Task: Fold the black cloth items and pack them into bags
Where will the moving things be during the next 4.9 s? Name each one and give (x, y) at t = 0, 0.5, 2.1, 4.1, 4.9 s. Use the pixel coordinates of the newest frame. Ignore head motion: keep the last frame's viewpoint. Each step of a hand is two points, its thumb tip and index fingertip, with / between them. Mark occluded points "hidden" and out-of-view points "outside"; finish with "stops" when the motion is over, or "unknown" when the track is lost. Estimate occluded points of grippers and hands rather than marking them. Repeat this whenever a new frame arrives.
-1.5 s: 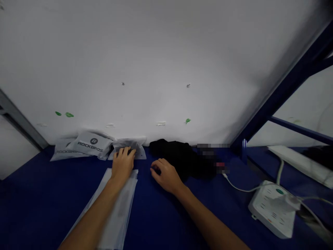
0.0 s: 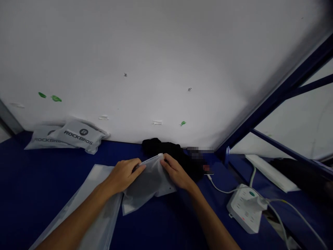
frosted plastic zip bag: (148, 182) (145, 204) (155, 161) (134, 169) (135, 182)
black cloth item: (146, 183) (142, 205) (154, 161) (179, 144) (168, 148)
left hand: (142, 164)/(140, 170) (150, 174)/(146, 179) (144, 165)/(148, 163) (132, 148)/(132, 149) unknown
right hand: (162, 160)/(162, 165) (157, 168)/(161, 174) unknown

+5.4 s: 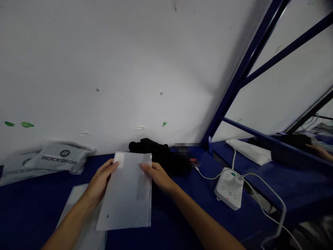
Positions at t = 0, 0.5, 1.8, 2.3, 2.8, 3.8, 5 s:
frosted plastic zip bag: (128, 191) (102, 215) (78, 221) stops
Rockbros zip bag with white insert: (62, 157) (62, 157) (62, 157) (65, 157) (85, 157) (123, 167) (136, 189)
left hand: (120, 163)/(121, 162) (102, 164)/(96, 169) (107, 167)/(104, 160) (68, 159)/(56, 163) (80, 154)/(83, 151) (136, 191)/(132, 186) (155, 219)/(153, 232)
right hand: (142, 164)/(140, 171) (119, 195)/(121, 204) (121, 216)/(118, 212) (120, 217)/(118, 213) (120, 203)/(121, 203) (132, 181)/(135, 186) (143, 169)/(144, 174)

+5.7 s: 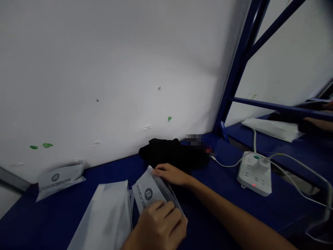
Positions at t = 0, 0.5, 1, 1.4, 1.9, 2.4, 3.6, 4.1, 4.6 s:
Rockbros zip bag with white insert: (152, 196) (146, 177) (142, 175) (138, 172) (138, 176) (138, 180) (128, 174) (123, 194) (110, 221)
black cloth item with white logo: hidden hidden hidden hidden (179, 136) (164, 141) stops
left hand: (183, 216)/(181, 227) (131, 165)/(127, 162) (129, 163)/(135, 166) (122, 164)/(127, 169) unknown
right hand: (152, 171)/(154, 176) (159, 156)/(160, 161) (154, 165)/(150, 163) (152, 168)/(152, 170) (186, 137)/(183, 134) (154, 164)/(152, 173) (138, 199)/(147, 206) (146, 235)/(133, 227) (143, 243)/(134, 237)

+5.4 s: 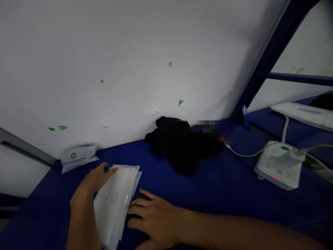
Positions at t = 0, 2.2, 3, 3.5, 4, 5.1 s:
Rockbros zip bag with white insert: (116, 201) (96, 196) stops
Rockbros zip bag with barcode label: (78, 158) (124, 164) (147, 154) (148, 161) (150, 156) (135, 163)
black cloth item with white logo: hidden (123, 176) (141, 167) (154, 160) (159, 150) (137, 162)
left hand: (117, 167)/(109, 166) (107, 151)/(105, 154) (147, 160)/(153, 148) (136, 155)/(144, 143) (152, 168)/(156, 169) (112, 147)/(113, 150)
right hand: outside/(128, 226) (145, 183)/(145, 182) (153, 162)/(152, 160) (150, 175)/(143, 175) (161, 161)/(151, 160) (162, 159)/(162, 161)

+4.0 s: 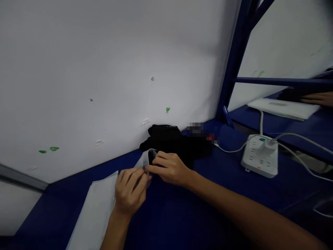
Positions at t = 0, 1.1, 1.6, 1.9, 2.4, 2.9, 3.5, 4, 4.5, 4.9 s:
Rockbros zip bag with barcode label: (144, 165) (133, 174) (142, 175) (144, 179) (151, 186) (158, 197) (151, 173) (151, 188) (171, 212) (169, 210)
black cloth item with white logo: (151, 158) (133, 173) (142, 171) (143, 174) (149, 181) (156, 189) (159, 139) (181, 123) (168, 143) (161, 154)
left hand: (146, 177)/(150, 177) (107, 162)/(108, 164) (118, 161)/(122, 163) (119, 162)/(123, 164) (127, 163)/(131, 166) (137, 163)/(139, 164) (125, 164)/(129, 173) (123, 164)/(124, 175) (159, 181)/(161, 190) (158, 180)/(159, 189)
right hand: (155, 168)/(144, 169) (155, 167)/(157, 168) (155, 163)/(147, 162) (156, 170)/(149, 167) (151, 178)/(144, 171) (154, 193)/(149, 185) (168, 142)/(169, 140) (191, 123)/(192, 119) (163, 155)/(157, 144) (158, 152)/(157, 146)

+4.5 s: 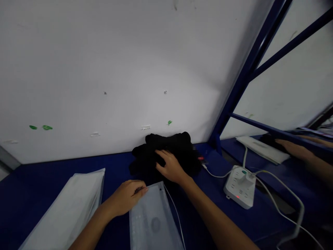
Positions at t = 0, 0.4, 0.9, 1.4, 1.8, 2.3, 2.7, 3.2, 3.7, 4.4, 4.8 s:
Rockbros zip bag with barcode label: (153, 221) (152, 219) (141, 182) (136, 198) (128, 214) (130, 214) (133, 216) (95, 188) (80, 208) (78, 212) (65, 206)
black cloth item with white logo: (164, 153) (156, 161) stops
left hand: (147, 188)/(147, 197) (146, 186)/(145, 195) (123, 161)/(125, 161) (124, 168)/(126, 158) (128, 166)/(129, 165) (129, 167)/(131, 166) (134, 174)/(136, 172) (83, 158)/(89, 155) (90, 170)/(92, 177) (103, 181)/(108, 165) (104, 177)/(107, 164)
right hand: (156, 162)/(153, 151) (153, 159)/(152, 153) (151, 164)/(149, 171) (143, 172)/(149, 181) (139, 183)/(141, 191) (134, 189)/(139, 192) (136, 184)/(143, 191) (134, 191)/(140, 199) (133, 198)/(135, 200) (133, 203)/(134, 202) (133, 204)/(134, 202)

